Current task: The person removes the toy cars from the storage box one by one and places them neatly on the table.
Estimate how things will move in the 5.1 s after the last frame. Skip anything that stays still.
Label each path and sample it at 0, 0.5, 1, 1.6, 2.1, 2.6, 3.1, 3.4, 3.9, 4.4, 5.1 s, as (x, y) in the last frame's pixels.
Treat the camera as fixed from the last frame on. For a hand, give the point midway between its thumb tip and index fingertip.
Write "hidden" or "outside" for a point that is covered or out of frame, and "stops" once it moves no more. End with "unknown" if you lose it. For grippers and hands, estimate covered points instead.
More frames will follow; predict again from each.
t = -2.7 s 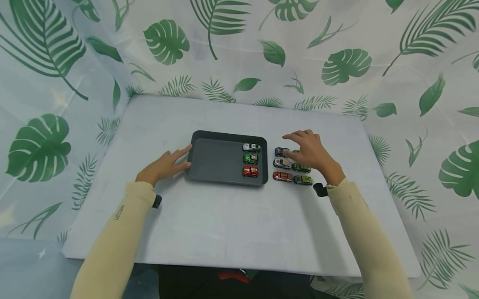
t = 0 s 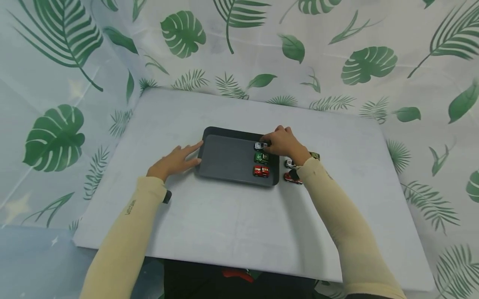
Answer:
white and black toy police car: (262, 145) (262, 146) (262, 146) (264, 142) (272, 139) (289, 141) (306, 147) (317, 151) (333, 155) (339, 159) (338, 160)
right hand: (270, 146) (269, 146) (270, 147) (270, 143) (278, 141) (293, 143) (310, 148) (321, 152) (336, 158) (342, 162) (343, 162)

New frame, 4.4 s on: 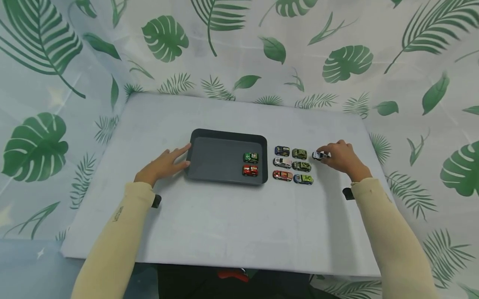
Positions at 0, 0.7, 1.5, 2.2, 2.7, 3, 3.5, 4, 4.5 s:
right hand: (327, 158) (328, 158) (327, 159) (329, 156) (330, 152) (325, 148) (313, 142) (300, 138) (281, 140)

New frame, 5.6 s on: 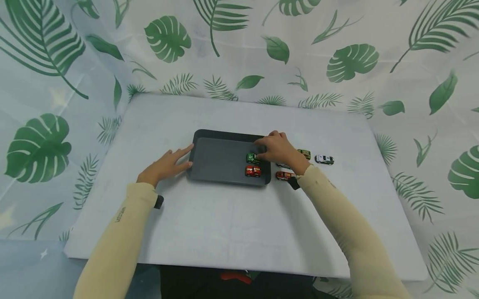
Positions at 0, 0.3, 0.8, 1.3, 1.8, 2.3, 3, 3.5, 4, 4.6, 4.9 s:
bright green toy car: (253, 158) (253, 157) (252, 156) (252, 156) (254, 153) (259, 147) (279, 143) (295, 147) (306, 152) (321, 157) (325, 161)
right hand: (263, 151) (261, 154) (259, 157) (259, 157) (261, 154) (267, 149) (285, 145) (301, 149) (313, 153) (325, 160) (329, 163)

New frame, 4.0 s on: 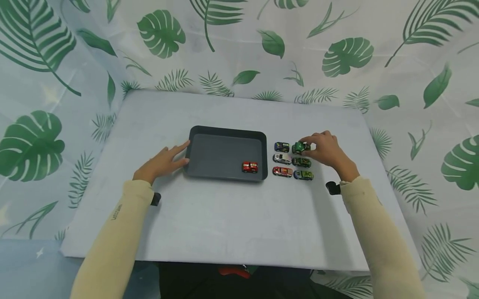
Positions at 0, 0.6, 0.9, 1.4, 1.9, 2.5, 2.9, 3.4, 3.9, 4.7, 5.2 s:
bright green toy car: (302, 147) (317, 153) (321, 156) (325, 160) (324, 163) (323, 163) stops
right hand: (309, 148) (321, 155) (325, 158) (331, 162) (330, 164) (330, 165) (328, 165) (328, 165) (328, 164) (329, 161) (325, 154)

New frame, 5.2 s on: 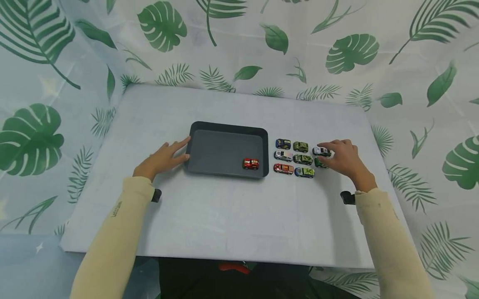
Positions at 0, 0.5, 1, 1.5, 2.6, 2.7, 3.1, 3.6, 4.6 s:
right hand: (326, 152) (316, 146) (302, 141) (289, 140) (262, 153) (260, 155) (258, 159) (255, 163) (257, 158)

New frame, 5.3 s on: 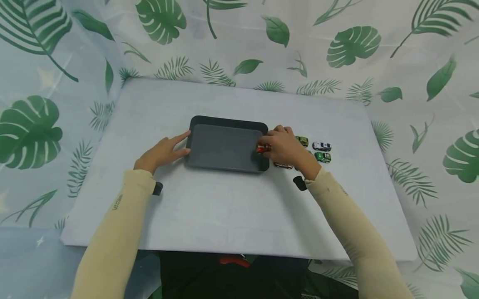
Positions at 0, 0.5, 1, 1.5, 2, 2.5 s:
red toy car: (263, 149) (278, 145) (296, 148) (316, 154) (325, 160) (330, 166)
right hand: (268, 150) (283, 148) (301, 149) (319, 156) (328, 161) (334, 167)

